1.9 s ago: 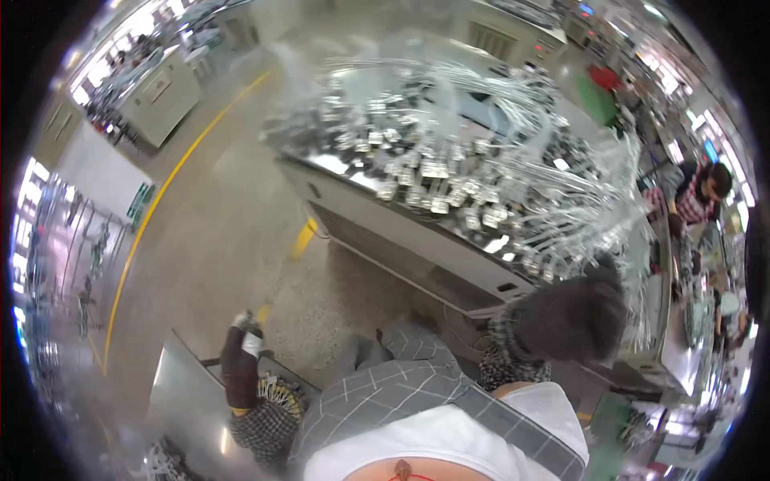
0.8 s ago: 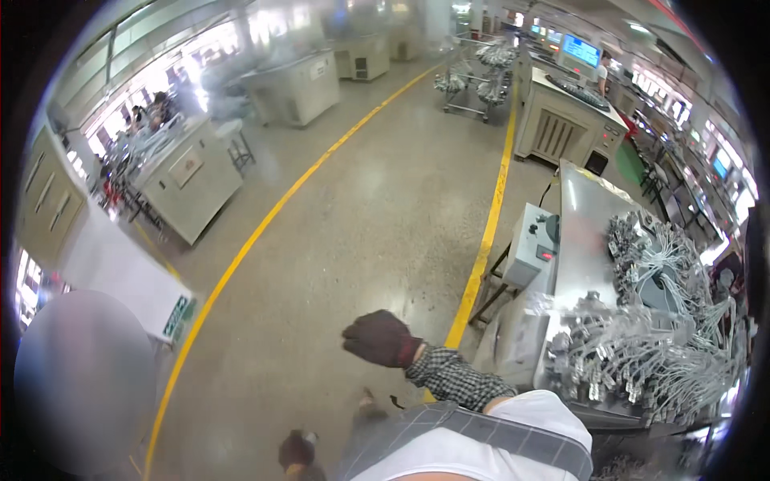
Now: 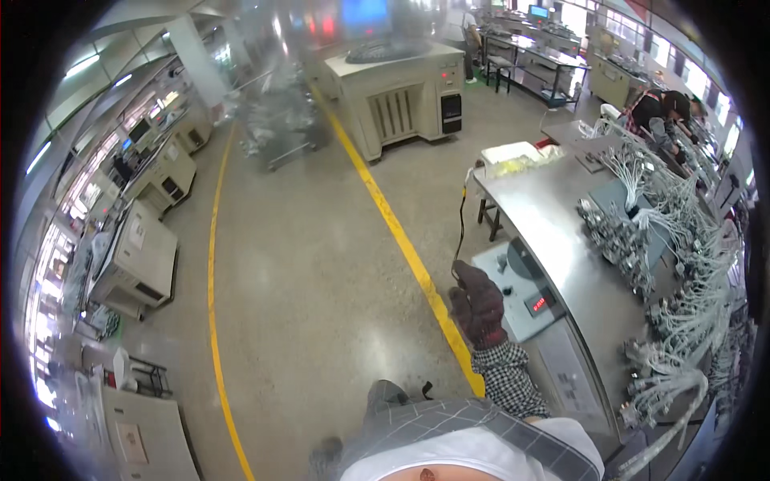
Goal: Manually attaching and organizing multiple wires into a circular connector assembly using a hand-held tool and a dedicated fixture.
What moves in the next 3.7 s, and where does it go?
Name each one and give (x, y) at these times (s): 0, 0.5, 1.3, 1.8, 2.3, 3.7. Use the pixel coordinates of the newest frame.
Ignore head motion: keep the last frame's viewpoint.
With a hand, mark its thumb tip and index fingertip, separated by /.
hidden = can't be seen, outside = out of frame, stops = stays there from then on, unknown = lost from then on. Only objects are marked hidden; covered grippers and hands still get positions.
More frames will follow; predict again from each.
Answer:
bundle of white wires with metal parts: (635, 214) (635, 214) (635, 214) (635, 214) (635, 214) (647, 258)
left hand: (345, 436)/(338, 422) (307, 272)/(302, 273) (423, 176)/(420, 179) (475, 191)/(477, 196) (499, 180)/(501, 188) (620, 230)/(626, 243)
right hand: (453, 291)/(461, 267) (486, 186)/(497, 171) (545, 182)/(558, 185) (527, 218)/(535, 226) (528, 219)/(535, 227) (624, 294)/(634, 287)

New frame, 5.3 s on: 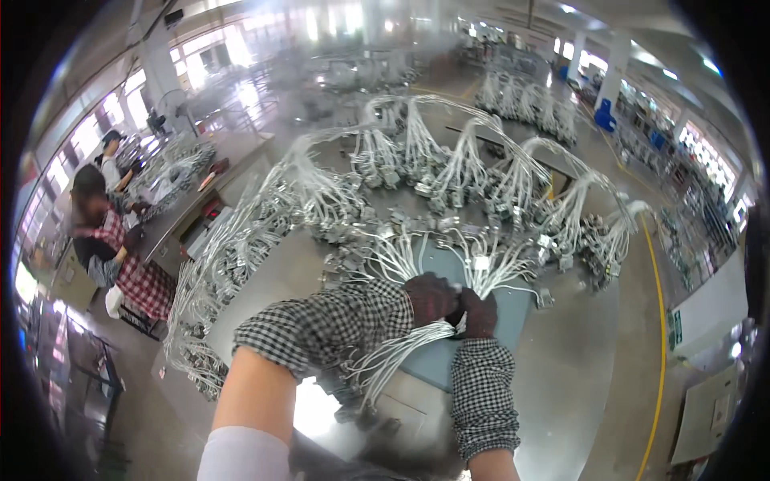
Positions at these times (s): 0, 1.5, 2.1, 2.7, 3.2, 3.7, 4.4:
yellow electric screwdriver: hidden hidden hidden outside (569, 477) (555, 390) (541, 373)
bundle of white wires with metal parts: (439, 301) (418, 311) (415, 308) (408, 307) (397, 355) stops
left hand: (445, 308)/(442, 297) (350, 296)/(355, 286) (332, 295)/(339, 289) (319, 296)/(315, 285) (375, 414)/(388, 394) (364, 397)/(374, 386) (389, 428)/(401, 400)
right hand: (461, 287)/(461, 284) outside outside outside outside/(568, 466) (561, 428)/(553, 369) (547, 394)/(540, 367)

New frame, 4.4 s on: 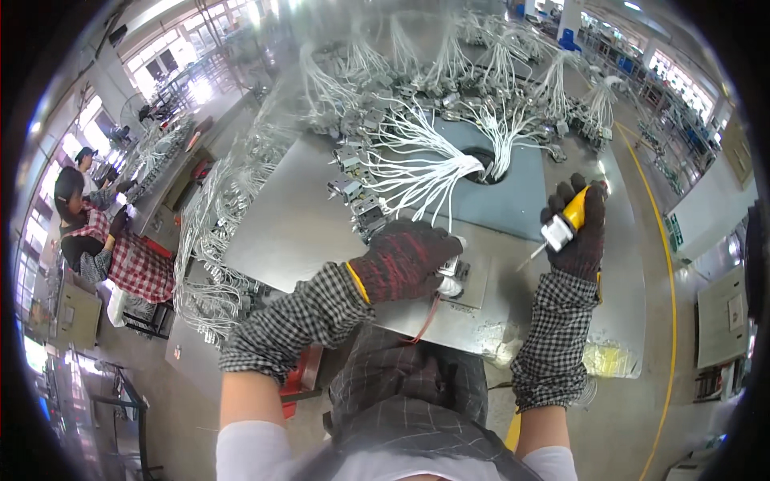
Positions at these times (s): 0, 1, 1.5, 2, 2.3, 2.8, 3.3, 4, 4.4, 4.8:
yellow electric screwdriver: (571, 214) (559, 239) (545, 229) (520, 232) (530, 225) (574, 228) (532, 233) stops
metal thermostat with white wire: hidden hidden hidden hidden hidden hidden hidden (418, 244) (433, 268) (436, 275)
left hand: (451, 286)/(455, 247) (460, 280)/(470, 236) (460, 285)/(468, 242) (437, 288)/(448, 228) (419, 274)/(430, 260) (464, 284)/(469, 240) (463, 295)/(468, 247) (435, 262)/(443, 229) (429, 283)/(449, 252) (440, 296)/(449, 254)
right hand: (595, 192)/(576, 177) (582, 225)/(606, 202) (550, 220)/(611, 185) (514, 227)/(583, 181) (509, 222)/(597, 180) (585, 209)/(636, 188) (509, 227)/(584, 191) (517, 231)/(584, 203) (503, 231)/(552, 194) (503, 227)/(574, 190)

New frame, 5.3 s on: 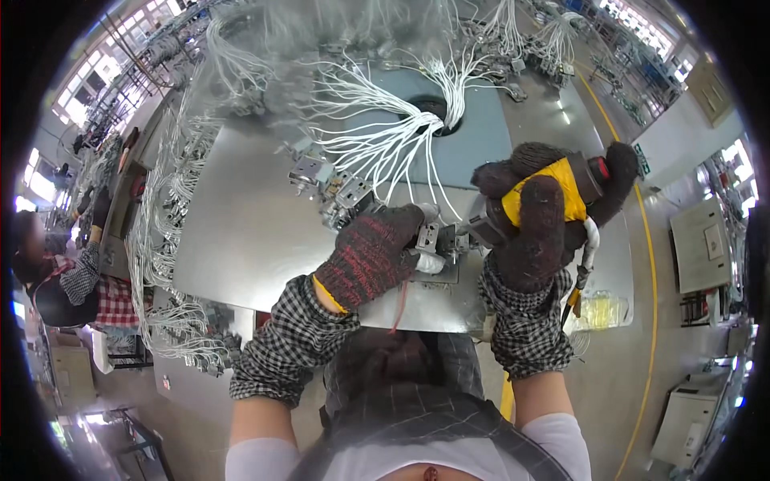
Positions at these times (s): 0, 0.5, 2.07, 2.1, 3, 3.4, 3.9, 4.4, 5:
yellow electric screwdriver: (544, 196) (524, 201) (587, 197) (593, 197) (512, 222) (516, 221) (521, 209) (521, 211) (527, 208)
metal thermostat with white wire: (427, 237) (431, 238) (458, 251) stops
metal thermostat with white wire: hidden hidden (453, 243) (455, 243) (436, 246) stops
left hand: (439, 268)/(432, 211) (429, 261)/(433, 220) (451, 274)/(458, 216) (461, 275)/(469, 217) (405, 250)/(414, 222) (405, 240)/(405, 229) (386, 253)/(392, 217) (369, 214)/(384, 194) (371, 199)/(374, 173)
right hand: (543, 179)/(614, 149) (506, 194)/(591, 142) (591, 184)/(638, 154) (616, 180)/(651, 155) (474, 226)/(521, 185) (519, 215)/(502, 179) (475, 215)/(533, 161) (492, 211)/(532, 161) (490, 202)/(572, 152)

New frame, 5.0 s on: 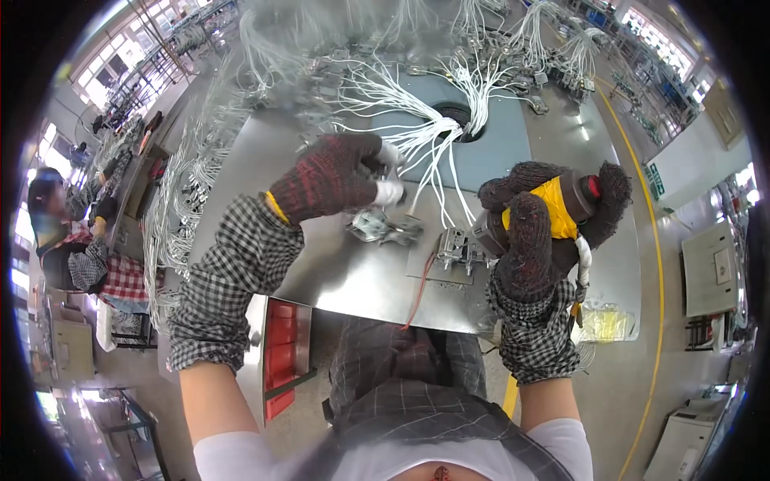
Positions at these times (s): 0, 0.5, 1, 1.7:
left hand: (390, 194)/(394, 170) (398, 207)/(401, 188) (369, 164)/(372, 153) (399, 241)/(392, 218)
right hand: (506, 202)/(586, 159) (512, 205)/(580, 172) (517, 200)/(587, 164) (582, 202)/(567, 160)

